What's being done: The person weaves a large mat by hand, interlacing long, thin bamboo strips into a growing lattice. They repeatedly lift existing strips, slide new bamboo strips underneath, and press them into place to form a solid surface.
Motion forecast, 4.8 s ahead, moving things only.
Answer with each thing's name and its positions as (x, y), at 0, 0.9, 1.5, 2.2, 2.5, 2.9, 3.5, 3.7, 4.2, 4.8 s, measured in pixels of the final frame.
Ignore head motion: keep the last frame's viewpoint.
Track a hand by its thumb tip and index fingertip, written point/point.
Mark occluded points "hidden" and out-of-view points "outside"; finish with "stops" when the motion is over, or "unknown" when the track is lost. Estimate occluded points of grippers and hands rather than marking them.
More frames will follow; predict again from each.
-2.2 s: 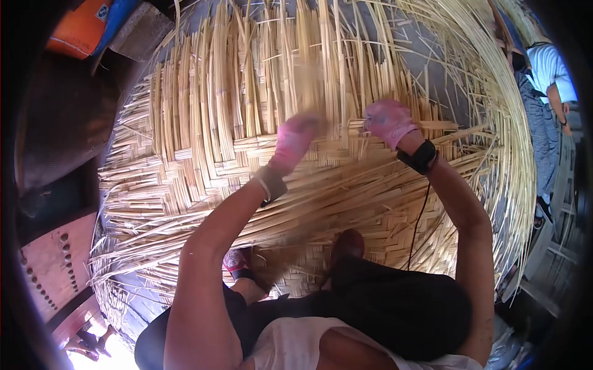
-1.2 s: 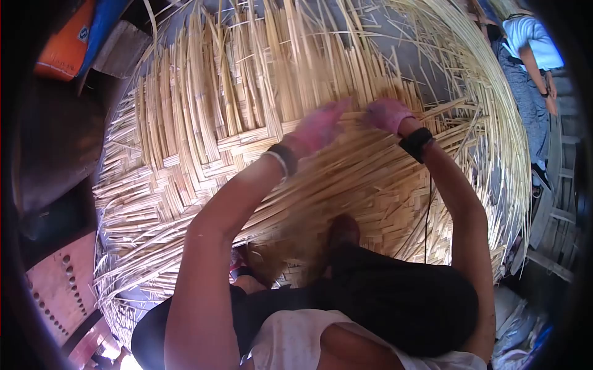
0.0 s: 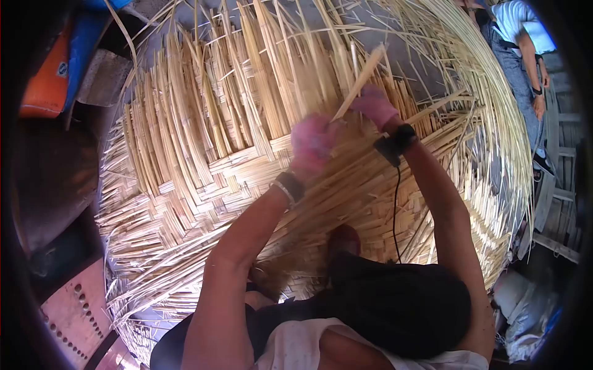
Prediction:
short flat bamboo strip: (359, 83) (373, 46) hidden hidden hidden hidden hidden hidden hidden hidden
left hand: (339, 124)/(335, 125) (340, 122)/(340, 116) (337, 124)/(334, 119) (320, 122)/(323, 114) (333, 140)/(329, 133) (335, 150)/(331, 125) (359, 126)/(367, 107) (377, 122)/(379, 115) (388, 123)/(383, 122) (373, 109)/(370, 114)
right hand: (347, 102)/(348, 99) (355, 95)/(348, 88) (376, 110)/(373, 104) (370, 112)/(372, 104) (370, 115)/(373, 107) (365, 119)/(379, 117) (385, 123)/(388, 122) (392, 105)/(396, 104) (384, 99)/(385, 94) (386, 100)/(380, 97)

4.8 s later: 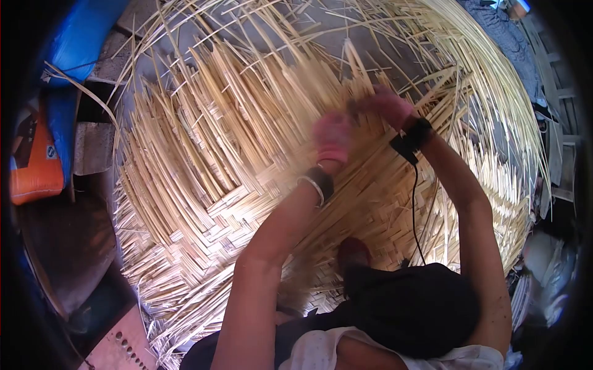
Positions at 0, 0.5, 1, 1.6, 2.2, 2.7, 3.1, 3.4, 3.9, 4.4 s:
thin bamboo strip: hidden hidden hidden hidden (435, 229) (209, 233) (245, 242) (242, 249) (255, 252) (259, 267)
wide flat bamboo strip: hidden hidden hidden hidden hidden hidden (453, 196) (467, 194) (461, 212) (527, 258)
left hand: (348, 117)/(346, 123) (350, 136)/(349, 116) (326, 174)/(329, 153) (225, 293)/(230, 284) (249, 283)/(257, 272) (241, 235)/(249, 229) (226, 240)/(234, 235) (233, 248)/(239, 248) (232, 251)/(240, 250) (266, 279)/(270, 263)
right hand: (357, 106)/(352, 102) (352, 109)/(354, 100) (353, 90)/(350, 82) (399, 163)/(396, 157) (478, 198)/(475, 198) (326, 244)/(323, 240) (435, 218)/(438, 217) (456, 208)/(457, 207) (441, 228)/(443, 228) (485, 224)/(489, 210)

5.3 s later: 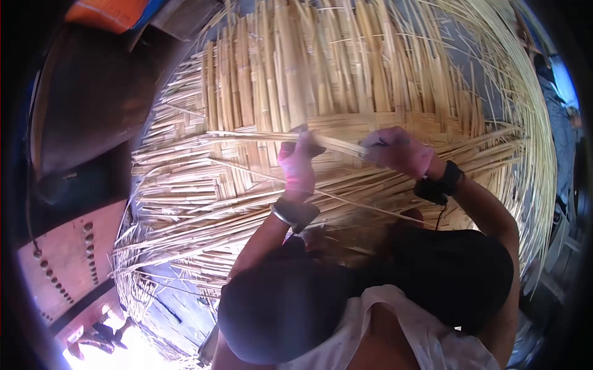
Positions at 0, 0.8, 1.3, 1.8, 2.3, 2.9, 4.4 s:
thin bamboo strip: (317, 191) (282, 184) (335, 197) (282, 187) hidden hidden (314, 200)
wide flat bamboo strip: (289, 138) (271, 139) hidden hidden hidden hidden (286, 149)
narrow bamboo strip: hidden hidden hidden (499, 199) (499, 199) (488, 237) (323, 138)
left hand: (305, 133)/(304, 126) (262, 134)/(261, 132) (237, 164)/(240, 161) (218, 198)/(220, 197) (255, 155)/(258, 155) (320, 159)/(321, 160) (308, 148)/(312, 142)
right hand: (368, 154)/(367, 151) (361, 143)/(368, 145) (383, 144)/(389, 138) (492, 209)/(490, 211) (501, 250)/(499, 252) (476, 258)/(480, 259) (386, 152)/(385, 143)

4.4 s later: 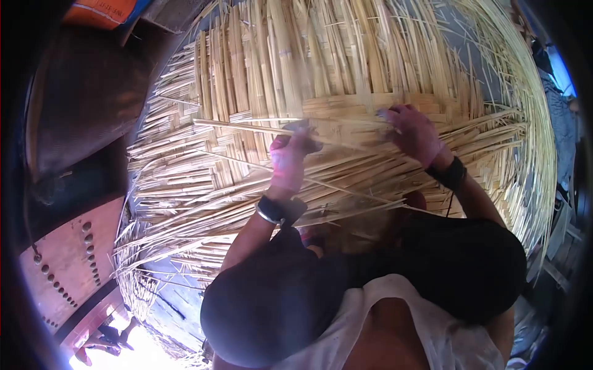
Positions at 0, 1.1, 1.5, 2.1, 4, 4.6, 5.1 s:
wide flat bamboo strip: (283, 131) (281, 120) (246, 100) (234, 125) (188, 128) (291, 119) (292, 164)
narrow bamboo strip: (320, 119) (339, 122) (325, 113) (319, 119) (319, 119) hidden hidden
long flexible bamboo strip: hidden hidden hidden outside (118, 51) (221, 122) (224, 134)
left hand: (304, 129)/(309, 124) (337, 132)/(340, 133) (281, 109)/(286, 103) (262, 122)/(265, 119) (120, 199)/(121, 191) (300, 111)/(306, 110) (317, 129)/(332, 138)
right hand: (385, 131)/(384, 122) (358, 149)/(362, 150) (393, 117)/(391, 113) outside/(395, 0) unknown

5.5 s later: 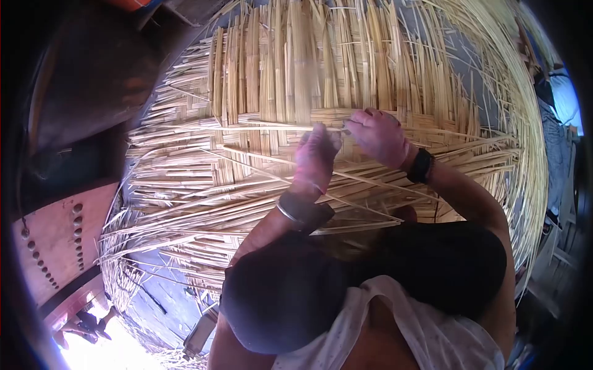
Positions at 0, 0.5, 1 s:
long flexible bamboo strip: (241, 128) (231, 124) (230, 122)
right hand: (357, 131)/(352, 126) (345, 136)/(345, 130) (349, 140)/(351, 137)

